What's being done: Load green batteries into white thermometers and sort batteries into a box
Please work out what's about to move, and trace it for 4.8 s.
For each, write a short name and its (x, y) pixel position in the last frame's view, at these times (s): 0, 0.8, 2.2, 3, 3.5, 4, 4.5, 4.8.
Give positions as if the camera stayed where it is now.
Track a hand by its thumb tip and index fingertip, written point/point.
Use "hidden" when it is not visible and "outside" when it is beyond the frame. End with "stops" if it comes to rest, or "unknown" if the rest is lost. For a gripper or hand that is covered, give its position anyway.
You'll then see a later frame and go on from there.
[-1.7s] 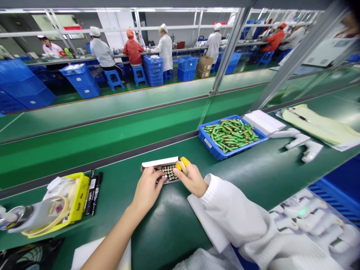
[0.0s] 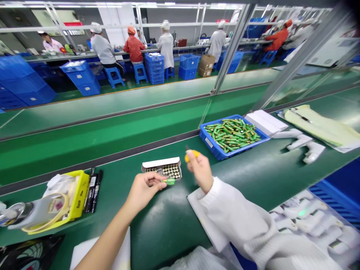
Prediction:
yellow utility knife: (191, 155) (240, 133) (182, 163) (181, 165) (179, 165) (183, 162) (182, 165) (181, 165)
black square fan: (31, 254) (31, 254) (31, 254) (25, 263) outside (25, 267) stops
left hand: (168, 181)/(166, 177) (162, 178)/(165, 178) (171, 184)/(169, 168) outside/(20, 247) (25, 257)/(36, 243) (162, 174)/(163, 176) (164, 171)/(167, 171) (165, 174)/(167, 171)
right hand: (182, 157)/(184, 168) (226, 132)/(231, 131) (172, 171)/(169, 165) (172, 173)/(174, 172) (172, 171)/(167, 167) (178, 167)/(172, 166) (177, 168)/(174, 173) (176, 168)/(179, 178)

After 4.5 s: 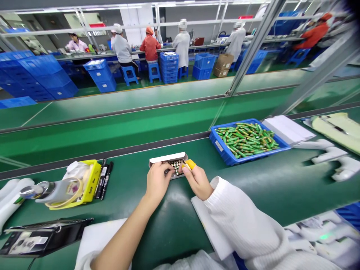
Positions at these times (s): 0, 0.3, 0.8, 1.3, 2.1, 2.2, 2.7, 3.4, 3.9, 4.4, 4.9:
yellow utility knife: (190, 165) (188, 165) (184, 170) (184, 171) (194, 159) (193, 161) (245, 140) (193, 163) (179, 171) (183, 170) (189, 167)
pair of green batteries: hidden hidden (171, 161) (176, 162) (179, 167) (180, 170) hidden hidden hidden hidden hidden
pair of green batteries: hidden hidden hidden hidden hidden hidden hidden hidden (168, 161) (176, 161) (179, 164)
left hand: (171, 169)/(173, 170) (171, 172)/(173, 169) (170, 159)/(168, 155) (177, 165)/(173, 158) (176, 171)/(175, 167) (179, 173)/(182, 170) (168, 170)/(172, 170) (170, 168)/(171, 166) (168, 160)/(166, 154) (174, 161)/(171, 157) (178, 167)/(175, 164)
right hand: (184, 167)/(180, 172) (183, 168)/(185, 177) (178, 172)/(183, 181) (177, 170)/(180, 180) (189, 158)/(188, 164) (182, 164)/(183, 168) (232, 139)/(238, 135) (184, 167)/(182, 166) (174, 176)/(170, 175) (178, 172)/(178, 180) (183, 165)/(186, 177)

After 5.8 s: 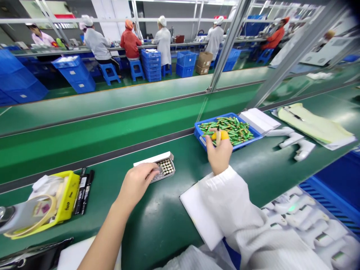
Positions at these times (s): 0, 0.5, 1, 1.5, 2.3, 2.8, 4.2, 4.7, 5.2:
yellow utility knife: (220, 136) (192, 150) (174, 162) (168, 170) (183, 155) (180, 158) (181, 156) (169, 169) (174, 166)
pair of green batteries: hidden hidden (154, 161) (162, 161) (164, 165) (168, 174) hidden hidden hidden
left hand: (158, 171)/(159, 171) (156, 165)/(157, 164) (154, 161)/(151, 159) (161, 164)/(157, 158) (162, 170)/(161, 164) (159, 164)/(161, 163) (165, 164)/(164, 162) (158, 156)/(156, 151) (167, 166)/(163, 162)
right hand: (205, 137)/(207, 133) (182, 153)/(180, 152) (170, 164)/(172, 173) (163, 170)/(164, 179) (177, 154)/(178, 160) (168, 169)/(172, 165) (173, 160)/(173, 158) (163, 169)/(166, 178) (168, 163)/(172, 173)

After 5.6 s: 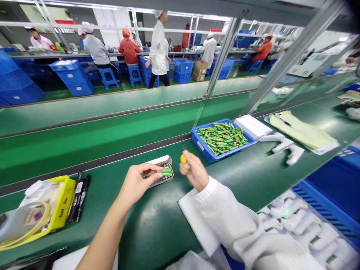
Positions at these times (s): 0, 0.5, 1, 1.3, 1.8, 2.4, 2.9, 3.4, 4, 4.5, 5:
yellow utility knife: (186, 157) (192, 152) (214, 140) (191, 152) (171, 168) (172, 169) (180, 160) (214, 142) (217, 140) (185, 158) (174, 162)
pair of green batteries: (165, 173) (179, 159) hidden hidden hidden hidden hidden hidden hidden hidden hidden
pair of green batteries: hidden hidden hidden hidden (163, 162) (166, 161) (168, 170) (198, 142) hidden hidden hidden
left hand: (164, 172)/(164, 168) (160, 166)/(162, 164) (159, 169)/(163, 168) (163, 172)/(164, 170) (160, 160)/(158, 155) (166, 167)/(161, 163) (168, 171)/(168, 167) (159, 167)/(161, 164) (158, 171)/(163, 172) (164, 175)/(165, 174) (157, 164)/(155, 165)
right hand: (182, 154)/(186, 165) (180, 152)/(182, 155) (205, 142)/(207, 136) (184, 154)/(182, 148) (166, 168)/(171, 177) (167, 167)/(171, 177) (171, 161)/(175, 166) (201, 142)/(203, 143) (207, 142)/(210, 139) (177, 162)/(176, 164) (168, 168)/(161, 162)

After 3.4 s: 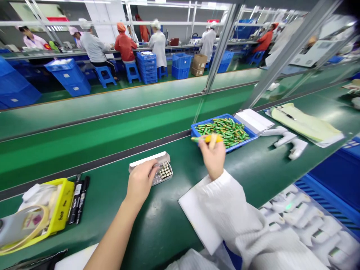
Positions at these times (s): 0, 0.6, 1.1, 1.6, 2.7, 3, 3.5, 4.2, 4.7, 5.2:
yellow utility knife: (213, 139) (217, 137) (184, 157) (172, 162) (172, 168) (179, 160) (186, 153) (179, 158) stops
pair of green batteries: hidden hidden hidden (156, 166) (164, 164) (163, 168) (174, 163) hidden hidden hidden
left hand: (157, 166)/(159, 164) (156, 170)/(162, 171) (163, 174)/(164, 173) (155, 163)/(154, 164) (163, 170)/(160, 166) (161, 171)/(159, 168) (156, 166)/(159, 165) (160, 170)/(161, 174) (156, 171)/(158, 173) (159, 171)/(163, 170)
right hand: (200, 139)/(201, 140) (206, 139)/(209, 135) (175, 161)/(174, 163) (166, 168)/(159, 161) (166, 167)/(170, 176) (178, 155)/(181, 167) (174, 157)/(178, 158) (171, 165)/(169, 166) (169, 164)/(165, 163) (170, 164)/(168, 164)

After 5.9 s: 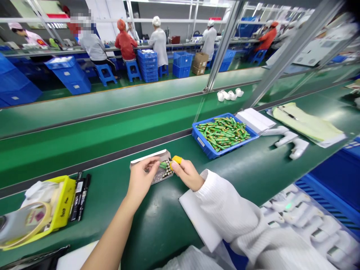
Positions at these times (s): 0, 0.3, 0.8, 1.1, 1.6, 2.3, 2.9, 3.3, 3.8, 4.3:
yellow utility knife: (175, 161) (170, 169) (179, 162) (181, 157) (183, 154) (214, 138) (194, 151) (170, 173) (181, 162) (184, 156)
pair of green batteries: (162, 165) (163, 161) (167, 167) (169, 167) (174, 167) hidden hidden hidden hidden hidden
pair of green batteries: hidden hidden hidden hidden hidden hidden (162, 167) (165, 163) (168, 172) (171, 168)
left hand: (160, 162)/(161, 159) (161, 161)/(159, 157) (169, 172)/(165, 168) (168, 170)/(168, 165) (158, 163)/(161, 163) (163, 174)/(165, 175) (161, 163)/(161, 163) (162, 162)/(160, 159) (169, 176)/(165, 171) (160, 164)/(160, 164)
right hand: (170, 164)/(175, 173) (164, 170)/(167, 178) (178, 155)/(181, 165) (174, 157)/(175, 162) (174, 161)/(178, 162) (206, 140)/(209, 134) (187, 152)/(185, 160) (164, 172)/(165, 181) (179, 154)/(182, 165) (173, 161)/(175, 163)

